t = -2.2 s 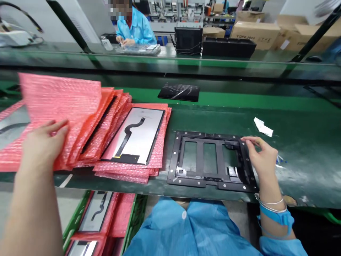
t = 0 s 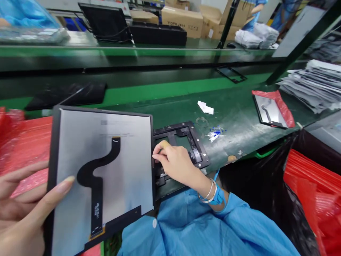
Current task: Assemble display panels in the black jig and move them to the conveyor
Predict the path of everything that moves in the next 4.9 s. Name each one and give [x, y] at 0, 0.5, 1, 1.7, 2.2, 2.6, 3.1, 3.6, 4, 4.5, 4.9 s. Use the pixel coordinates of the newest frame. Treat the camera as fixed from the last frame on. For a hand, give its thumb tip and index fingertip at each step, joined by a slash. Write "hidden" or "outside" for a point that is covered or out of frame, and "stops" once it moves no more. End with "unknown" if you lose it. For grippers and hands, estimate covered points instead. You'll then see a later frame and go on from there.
display panel with ribbon cable: [92, 175] [108, 167] [123, 160] [172, 146] [165, 156] [164, 156] [163, 156] [161, 158] [159, 159] [159, 155] [164, 154]
small blue pull tab: [153, 156] [216, 132] hidden hidden hidden hidden hidden hidden hidden hidden hidden
right hand: [153, 156]/[153, 157] [219, 132]/[219, 133] [151, 178]/[128, 181] [192, 135]/[195, 131] [183, 140]/[188, 136] [183, 140]/[189, 136] [183, 140]/[187, 136] [187, 130]/[199, 139] [184, 128]/[196, 129] [185, 122]/[195, 129] [185, 121]/[191, 126]

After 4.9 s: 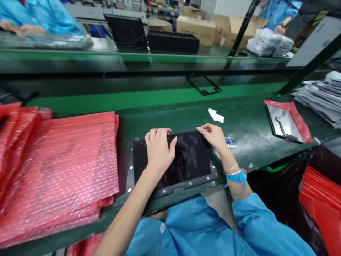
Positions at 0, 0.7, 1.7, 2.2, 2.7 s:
display panel with ribbon cable: [173, 160] [171, 153] [141, 96] [75, 102] [75, 102]
pink bubble wrap sheet: [67, 165] [67, 165] hidden hidden outside
thin black plastic frame: [204, 85] [204, 85] [204, 85] [176, 83] [159, 107]
left hand: [175, 137]/[174, 134] [104, 146]/[108, 160] unknown
right hand: [196, 129]/[202, 134] [196, 142]/[198, 140] [160, 93]/[164, 94] [175, 98]/[178, 94] [192, 127]/[182, 118]

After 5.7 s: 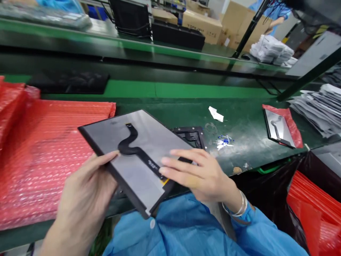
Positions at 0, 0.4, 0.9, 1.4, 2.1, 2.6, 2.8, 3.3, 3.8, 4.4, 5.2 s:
display panel with ribbon cable: [137, 156] [181, 112] [169, 157] [166, 159] [164, 158] [163, 158] [164, 159] [168, 156] [160, 159] [166, 155] [164, 154]
left hand: [120, 154]/[120, 143] [116, 159]/[119, 136] [133, 168]/[131, 146] [135, 169]/[136, 149] [137, 170]/[143, 156] [138, 171]/[142, 157] [139, 171]/[143, 157] [165, 168]/[168, 154] [200, 171]/[206, 161] [176, 136]/[174, 126] [121, 129]/[124, 135]
right hand: [186, 173]/[167, 173] [220, 131]/[213, 126] [198, 142]/[199, 139] [196, 143]/[198, 141] [193, 143]/[196, 140] [190, 143]/[193, 140] [191, 142]/[198, 145] [198, 132]/[206, 138] [188, 130]/[198, 130] [194, 123]/[199, 125] [196, 119]/[203, 130]

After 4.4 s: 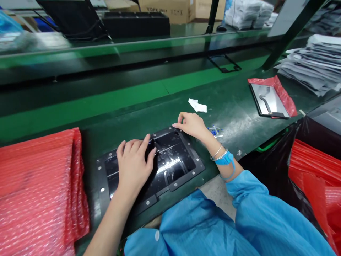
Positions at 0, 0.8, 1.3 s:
display panel with ribbon cable: [152, 167] [138, 173] [122, 140]
left hand: [154, 148]/[150, 136] [75, 167]/[85, 169] [76, 153]/[85, 154]
right hand: [173, 125]/[179, 125] [164, 127]/[180, 132] [165, 125]/[171, 128]

